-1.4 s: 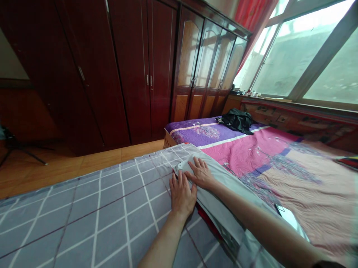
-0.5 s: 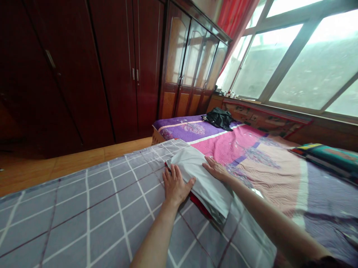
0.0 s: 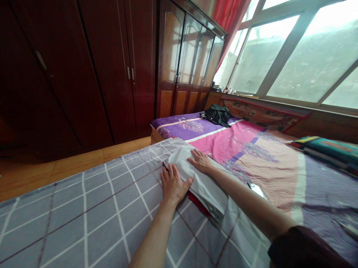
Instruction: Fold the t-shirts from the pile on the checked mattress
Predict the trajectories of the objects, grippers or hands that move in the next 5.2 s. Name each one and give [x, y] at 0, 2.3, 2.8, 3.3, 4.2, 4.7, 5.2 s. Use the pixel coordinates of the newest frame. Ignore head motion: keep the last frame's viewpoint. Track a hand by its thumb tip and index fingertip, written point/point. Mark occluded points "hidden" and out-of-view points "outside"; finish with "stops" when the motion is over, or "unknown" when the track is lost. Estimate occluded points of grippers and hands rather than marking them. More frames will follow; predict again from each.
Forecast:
red printed t-shirt: hidden hidden outside [105, 258] [107, 208] [112, 192] [59, 229]
left hand: [192, 178]/[174, 165] outside outside outside outside outside outside
right hand: [188, 159]/[191, 151] [108, 259]/[106, 226] [131, 216]/[127, 207] [139, 186]/[140, 178] unknown

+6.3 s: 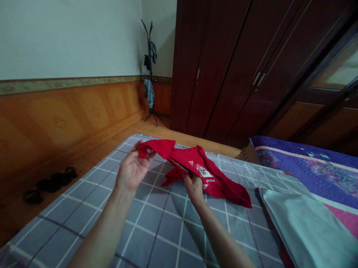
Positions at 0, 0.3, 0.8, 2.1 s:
red printed t-shirt: [199, 171] [189, 183] [192, 194] [238, 150]
left hand: [142, 152]/[141, 145] [134, 167]/[138, 164] [170, 215]/[174, 206] [134, 80]/[140, 86]

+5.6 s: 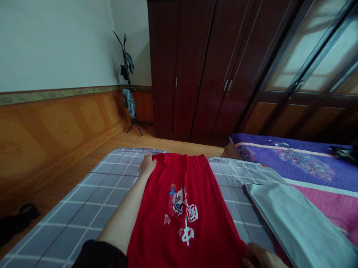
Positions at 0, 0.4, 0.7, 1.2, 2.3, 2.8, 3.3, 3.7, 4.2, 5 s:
red printed t-shirt: [182, 216] [182, 211] [182, 208] [182, 205] [182, 199] [182, 200] [181, 200] [181, 200] [181, 201] [180, 205]
left hand: [154, 160]/[152, 155] [152, 157]/[154, 156] [151, 156]/[153, 155] [147, 154]/[148, 152] [147, 158]/[152, 158] [152, 157]/[153, 161] [154, 164]/[157, 159] [158, 164]/[156, 163] [151, 155]/[152, 155] [150, 154]/[150, 150]

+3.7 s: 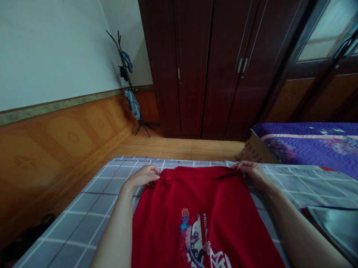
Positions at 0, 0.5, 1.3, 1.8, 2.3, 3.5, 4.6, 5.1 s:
red printed t-shirt: [198, 237] [199, 238] [198, 240] [199, 241] [195, 241] [199, 243] [195, 251] [194, 250]
left hand: [161, 178]/[159, 177] [152, 166]/[154, 166] [151, 164]/[152, 157] [155, 168]/[154, 170] [147, 165]/[146, 167] [152, 165]/[150, 166] [133, 225]/[131, 226] [127, 219]/[127, 221]
right hand: [239, 170]/[238, 171] [240, 166]/[237, 167] [234, 163]/[233, 166] [233, 167]/[235, 171] [234, 167]/[238, 173] [238, 165]/[240, 166] [218, 170]/[224, 161] [218, 169]/[224, 163]

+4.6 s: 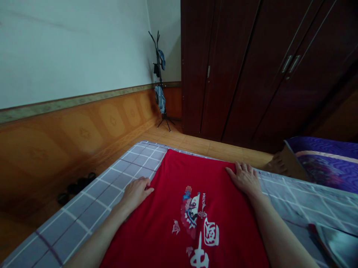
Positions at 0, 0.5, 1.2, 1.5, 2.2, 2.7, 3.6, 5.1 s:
red printed t-shirt: [193, 222] [192, 221] [193, 220] [194, 219] [191, 222] [192, 228] [190, 229] [181, 242]
left hand: [151, 188]/[150, 188] [148, 183]/[147, 184] [167, 162]/[166, 156] [168, 157]/[168, 151] [144, 195]/[145, 182] [101, 233]/[98, 237] [180, 220]/[177, 195] [172, 220]/[172, 201]
right hand: [228, 169]/[237, 163] [228, 169]/[237, 165] [229, 169]/[237, 164] [229, 169]/[237, 164] [229, 169]/[236, 165] [228, 169]/[234, 166] [229, 169]/[235, 165] outside

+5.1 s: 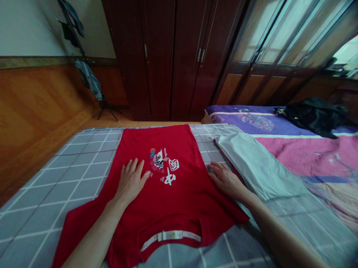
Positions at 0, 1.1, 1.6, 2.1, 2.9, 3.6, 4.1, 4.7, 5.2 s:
left hand: [147, 172]/[143, 161] [200, 237]/[207, 238] [207, 246]/[214, 242] [206, 248]/[213, 245] [204, 248]/[210, 246] [191, 209]/[203, 201] [188, 190]/[193, 192] [184, 182]/[188, 180] [173, 184]/[181, 181]
right hand: [209, 175]/[206, 169] [223, 194]/[221, 195] [224, 183]/[228, 173] [235, 188]/[243, 196] [234, 182]/[233, 177] [218, 172]/[209, 164] [208, 171]/[201, 171] [206, 168]/[200, 165] [204, 169]/[199, 162]

